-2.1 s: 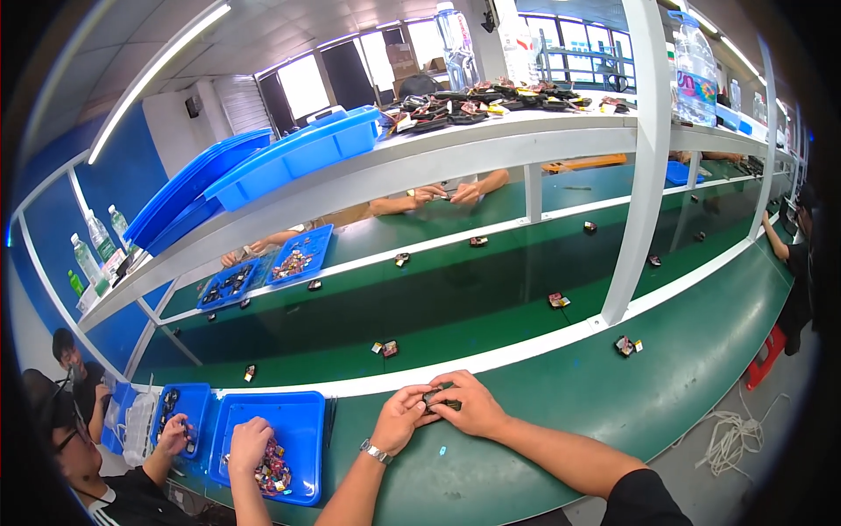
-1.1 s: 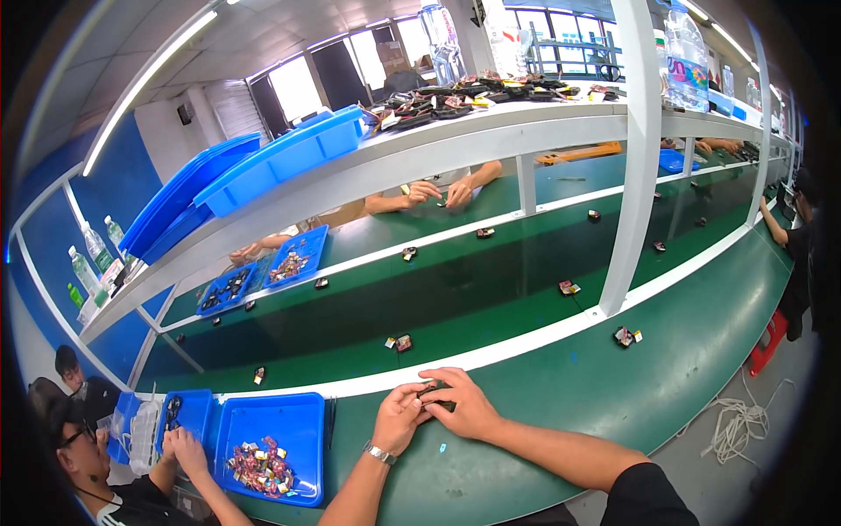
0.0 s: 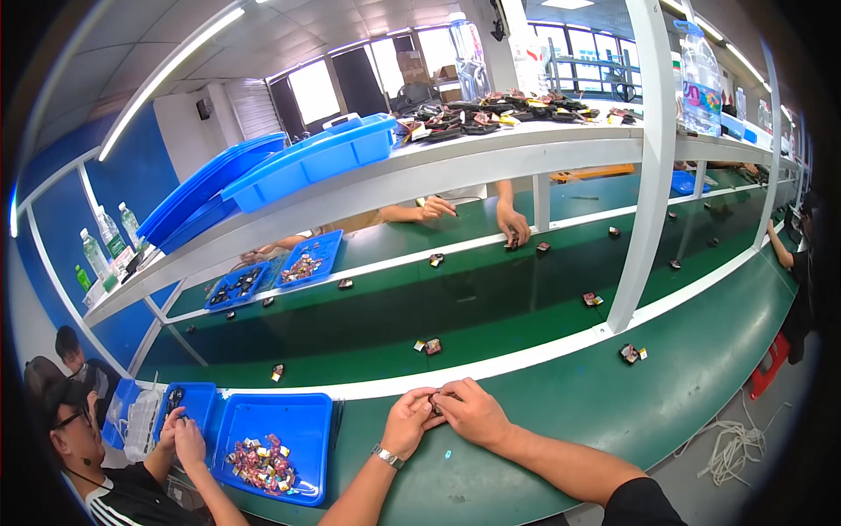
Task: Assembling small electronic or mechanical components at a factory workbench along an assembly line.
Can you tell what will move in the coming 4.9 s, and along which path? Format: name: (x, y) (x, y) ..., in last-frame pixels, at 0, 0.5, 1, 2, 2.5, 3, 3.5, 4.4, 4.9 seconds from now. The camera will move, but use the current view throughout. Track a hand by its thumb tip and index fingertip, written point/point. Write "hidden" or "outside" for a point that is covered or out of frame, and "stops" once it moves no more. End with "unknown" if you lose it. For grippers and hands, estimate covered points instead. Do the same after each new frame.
small black module with wires and battery: (436, 405) (446, 408) (450, 401) (456, 394) (427, 404) (473, 363) (515, 321) stops
small black module with wires and battery: (430, 347) (430, 347) (430, 347) (430, 347) (430, 347) (430, 347) (454, 360) (419, 410) (418, 403)
right hand: (444, 407)/(439, 400) (443, 404)/(442, 395) (447, 400)/(447, 393) (447, 406)/(444, 394) (444, 405)/(443, 382) (501, 329)/(515, 302) (474, 364)/(476, 333) (448, 405)/(443, 394) (448, 407)/(443, 397)

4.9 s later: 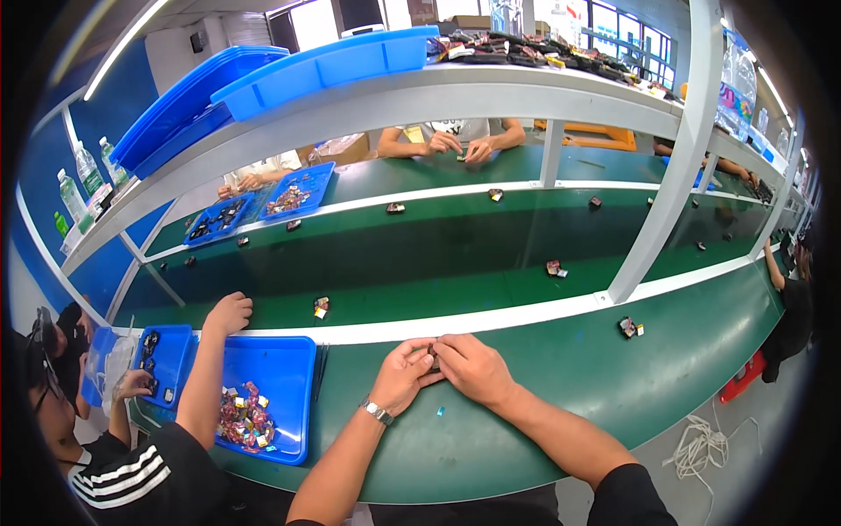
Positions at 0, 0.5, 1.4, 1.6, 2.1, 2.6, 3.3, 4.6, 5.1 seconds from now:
small black module with wires and battery: (434, 360) (432, 352) (444, 362) (445, 362) (452, 367) (450, 370) (451, 359) (455, 353) (450, 349)
left hand: (430, 355)/(432, 343) (427, 357)/(431, 344) (432, 366)/(434, 358) (430, 363)/(435, 360) (430, 361)/(433, 362) (430, 362)/(432, 363) (426, 359)/(432, 348) (418, 357)/(422, 347) (422, 356)/(423, 346)
right hand: (444, 361)/(439, 349) (445, 368)/(437, 355) (445, 368)/(439, 360) (446, 369)/(439, 360) (446, 371)/(439, 364) (444, 373)/(437, 367) (440, 369)/(437, 362) (436, 370)/(430, 358) (436, 365)/(432, 356)

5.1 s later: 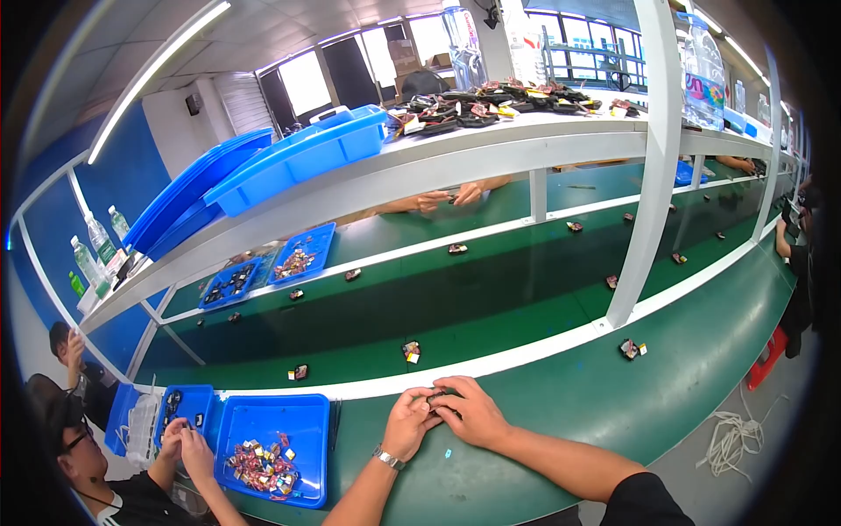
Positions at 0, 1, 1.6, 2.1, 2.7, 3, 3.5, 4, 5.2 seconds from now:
small black module with wires and battery: (436, 400) (429, 410) (433, 408) (433, 407) (433, 408) (430, 408) (454, 367) hidden (542, 310)
small black module with wires and battery: (411, 351) (411, 351) (411, 351) (411, 351) (411, 351) (411, 351) (411, 351) (443, 349) (391, 426)
left hand: (428, 403)/(429, 393) (433, 406)/(435, 393) (433, 403)/(434, 394) (431, 406)/(432, 392) (435, 407)/(437, 394) (435, 406)/(435, 392) (434, 399)/(425, 373) (416, 398)/(420, 393) (440, 407)/(441, 387)
right hand: (442, 410)/(436, 403) (447, 409)/(441, 401) (447, 409)/(442, 401) (445, 410)/(439, 403) (451, 409)/(444, 403) (448, 411)/(443, 401) (459, 364)/(459, 352) (473, 332)/(493, 305) (455, 405)/(447, 396)

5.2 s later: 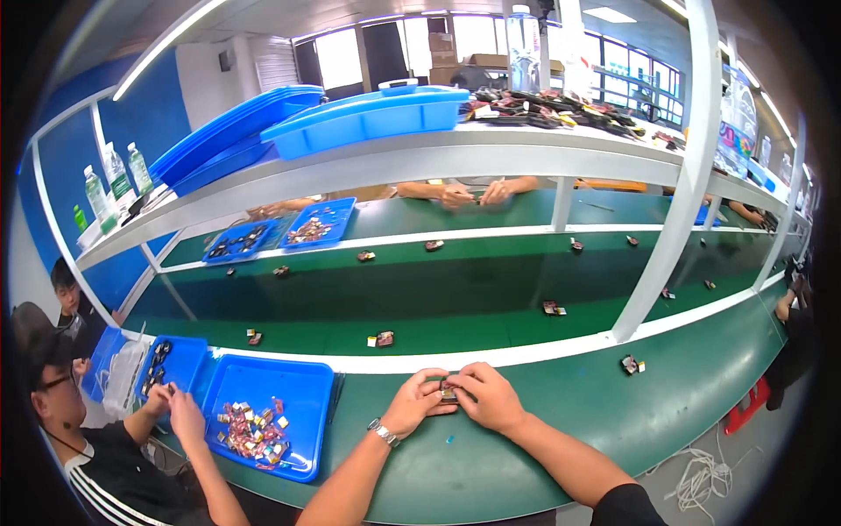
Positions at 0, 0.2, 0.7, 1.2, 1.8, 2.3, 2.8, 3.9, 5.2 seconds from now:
small black module with wires and battery: (448, 391) (451, 389) (465, 387) (464, 395) (472, 390) (482, 386) (499, 382) (482, 378) (492, 382)

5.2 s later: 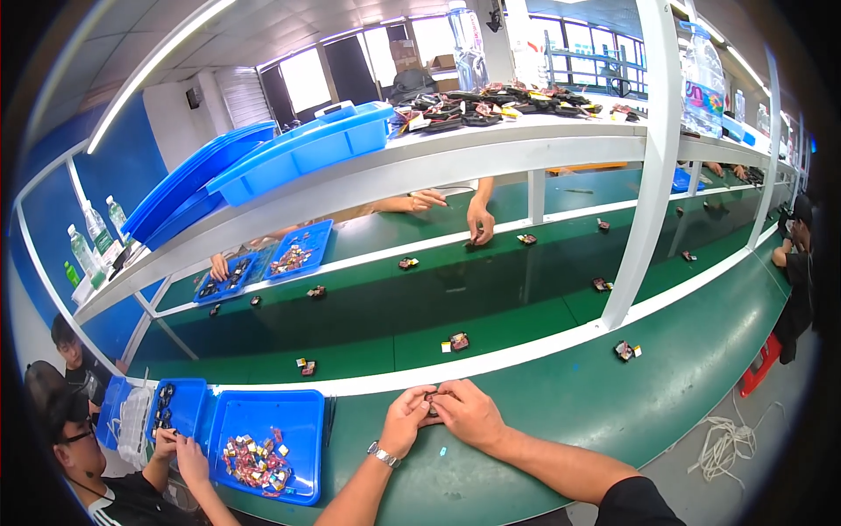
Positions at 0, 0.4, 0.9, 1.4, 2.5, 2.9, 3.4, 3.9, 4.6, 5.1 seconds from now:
small black module with wires and battery: (432, 406) (451, 406) (470, 374) (545, 323) stops
small black module with wires and battery: (457, 342) (457, 342) (457, 342) (485, 339) (430, 415) (431, 416) (435, 415) (440, 412) stops
left hand: (428, 401)/(433, 389) (425, 401)/(429, 389) (426, 401)/(421, 375) (430, 403)/(434, 386) (430, 401)/(438, 386) (434, 407)/(443, 391) (437, 414)/(444, 394) (434, 410)/(442, 394) stops
right hand: (439, 405)/(439, 400) (437, 408)/(437, 399) (457, 371)/(456, 354) (484, 339)/(498, 314) (456, 410)/(441, 396) (451, 413)/(447, 406) (449, 412)/(447, 407) (448, 412)/(447, 408) (444, 416)/(439, 407) (444, 414)/(439, 407)

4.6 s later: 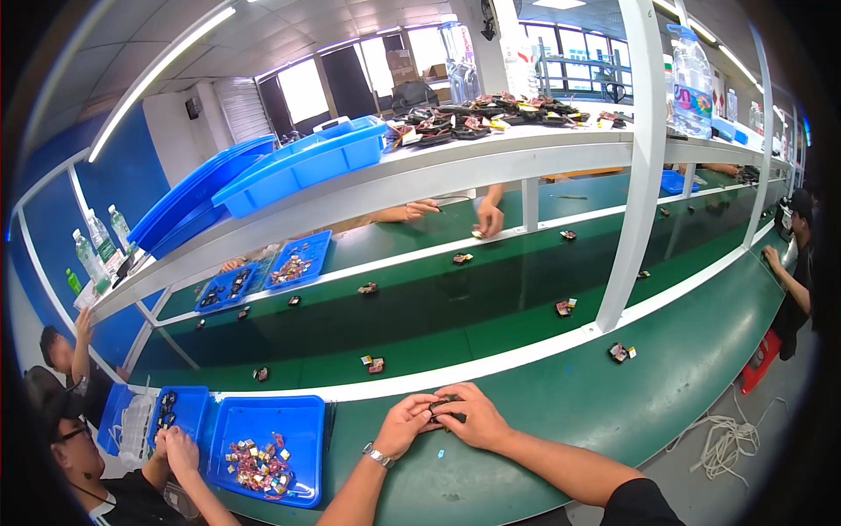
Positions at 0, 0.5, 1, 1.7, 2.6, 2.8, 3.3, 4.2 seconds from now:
small black module with wires and battery: (438, 409) (438, 410) (437, 406) (433, 410) (442, 411) (437, 408) (458, 383) (499, 327)
small black module with wires and battery: (374, 364) (374, 364) (374, 364) (374, 364) (374, 364) (374, 364) (374, 364) (417, 437)
left hand: (430, 412)/(436, 400) (428, 411)/(433, 399) (429, 409)/(434, 396) (431, 409)/(436, 396) (436, 411)/(438, 399) (432, 409)/(431, 394) (409, 396)/(412, 389) (432, 408)/(444, 402)
right hand: (442, 420)/(436, 411) (441, 418)/(436, 411) (441, 416)/(436, 407) (444, 413)/(442, 406) (445, 407)/(444, 397) (447, 399)/(445, 390) (462, 333)/(474, 319) (456, 418)/(437, 391)

